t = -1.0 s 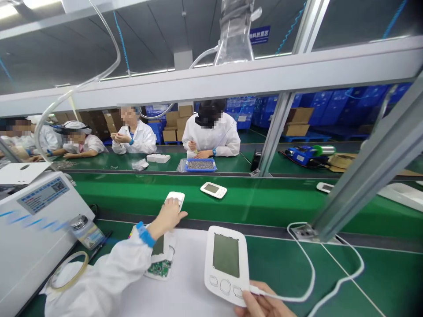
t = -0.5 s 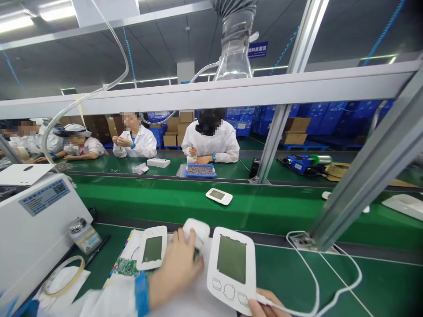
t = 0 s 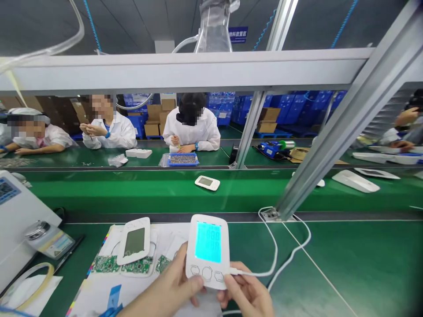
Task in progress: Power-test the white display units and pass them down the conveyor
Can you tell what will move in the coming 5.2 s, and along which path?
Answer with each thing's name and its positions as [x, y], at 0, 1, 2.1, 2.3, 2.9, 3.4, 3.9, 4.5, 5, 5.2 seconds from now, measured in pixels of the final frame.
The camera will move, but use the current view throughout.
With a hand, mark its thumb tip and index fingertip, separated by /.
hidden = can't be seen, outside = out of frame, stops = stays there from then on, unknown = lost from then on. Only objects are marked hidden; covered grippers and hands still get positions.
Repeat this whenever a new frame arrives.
white display unit: [208, 250] [208, 251] [208, 253] [208, 254] [208, 254] [208, 257] [206, 254] [207, 254] [182, 195] [175, 180]
left hand: [200, 268]/[198, 238] [206, 288]/[190, 236] [202, 291]/[198, 251] [203, 290]/[197, 247] [206, 291]/[199, 254] [207, 293]/[199, 252] [201, 276]/[195, 249] [203, 275]/[198, 253] unknown
right hand: [223, 273]/[218, 271] [224, 273]/[221, 275] [221, 275]/[224, 273] [221, 274]/[223, 273] [220, 274]/[223, 274] [220, 275]/[225, 277] [223, 275]/[218, 276] [224, 273]/[220, 275] [232, 264]/[215, 271] [227, 266]/[211, 275]

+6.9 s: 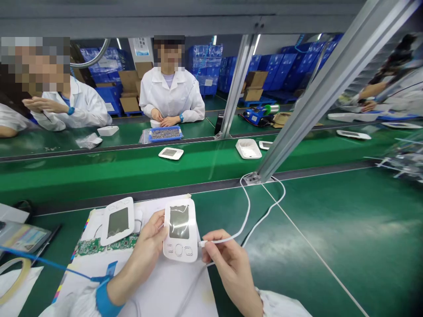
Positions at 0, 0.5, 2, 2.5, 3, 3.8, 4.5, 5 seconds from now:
left hand: [176, 221]/[174, 210] [178, 232]/[173, 210] [185, 256]/[175, 216] [185, 257]/[174, 216] [186, 257]/[178, 215] [186, 257]/[176, 216] [187, 259]/[177, 218] [187, 261]/[177, 218]
right hand: [207, 240]/[202, 245] [204, 237]/[199, 241] [201, 243]/[203, 242] stops

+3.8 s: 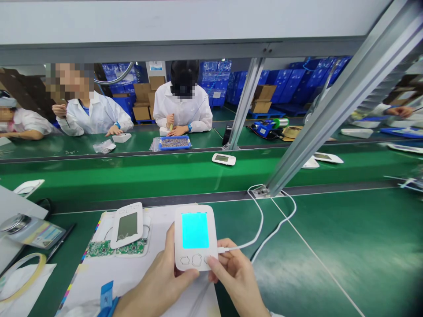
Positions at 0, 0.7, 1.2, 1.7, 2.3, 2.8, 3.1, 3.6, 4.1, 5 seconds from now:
white display unit: [196, 238] [196, 238] [195, 240] [192, 238] [193, 237] [159, 187] [146, 172] stops
white display unit: [128, 225] [128, 225] [128, 225] [128, 225] [128, 225] [128, 225] [125, 229] [175, 226] [193, 231] [193, 236]
left hand: [194, 266]/[185, 223] [195, 268]/[186, 226] [194, 270]/[186, 226] [190, 255]/[183, 224] [192, 255]/[184, 225] [154, 203]/[153, 191] [139, 213]/[136, 202] [166, 222]/[163, 211] [192, 239]/[193, 227] [192, 264]/[182, 222]
right hand: [209, 254]/[212, 252] [208, 254]/[212, 253] [208, 255]/[212, 255] [210, 254]/[206, 256] [212, 254]/[208, 256] [216, 248]/[204, 273] [214, 252]/[200, 259] [211, 253]/[204, 265] [216, 248]/[211, 255] [209, 251]/[212, 253]

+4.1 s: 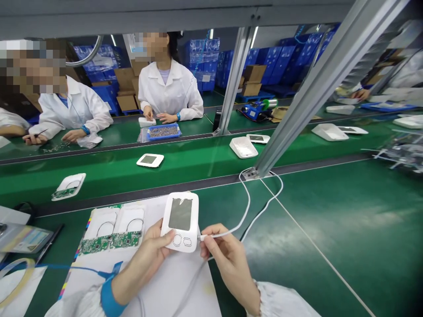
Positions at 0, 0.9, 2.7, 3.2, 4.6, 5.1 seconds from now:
white display unit: [69, 187] [69, 187] [154, 212] [153, 226] stops
left hand: [182, 229]/[184, 216] [184, 251]/[173, 212] [154, 222]/[150, 207] [179, 241]/[174, 209] [186, 257]/[168, 213] [185, 250]/[170, 213]

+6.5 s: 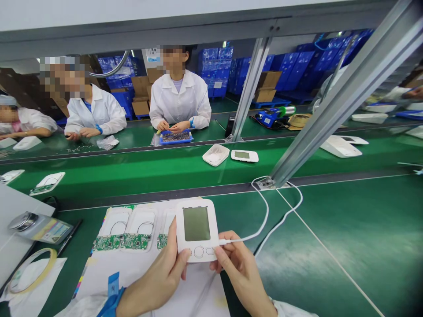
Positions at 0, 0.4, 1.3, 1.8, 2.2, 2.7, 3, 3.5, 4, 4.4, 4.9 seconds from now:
white display unit: [198, 230] [197, 231] [176, 166] stops
white display unit: [167, 227] [167, 227] [175, 230] [194, 225] [196, 226] [194, 226] [197, 230] stops
left hand: [186, 246]/[176, 218] [189, 245]/[179, 215] [181, 222]/[176, 230] [193, 241]/[193, 218] [196, 242]/[194, 216] [198, 252]/[187, 219] [196, 256]/[190, 222] [197, 262]/[191, 226] [197, 263]/[185, 218] stops
right hand: [216, 244]/[214, 247] [216, 244]/[212, 246] [215, 241]/[203, 249] [225, 236]/[221, 241] [227, 236]/[221, 242] [220, 238]/[214, 239] [213, 246]/[217, 246] [211, 247]/[217, 246] stops

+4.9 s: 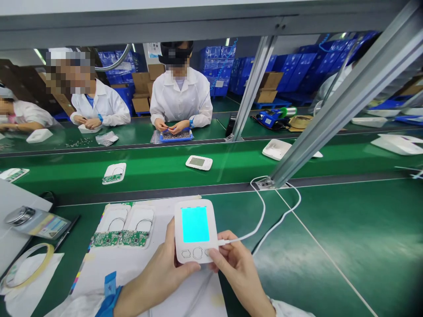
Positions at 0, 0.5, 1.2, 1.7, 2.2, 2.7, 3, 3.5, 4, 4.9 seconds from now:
left hand: [195, 263]/[186, 218] [196, 263]/[187, 219] [196, 263]/[186, 219] [197, 265]/[188, 221] [197, 266]/[188, 220] [192, 248]/[185, 218] [194, 248]/[186, 218] [193, 247]/[186, 217] [189, 245]/[186, 216] [189, 247]/[183, 215]

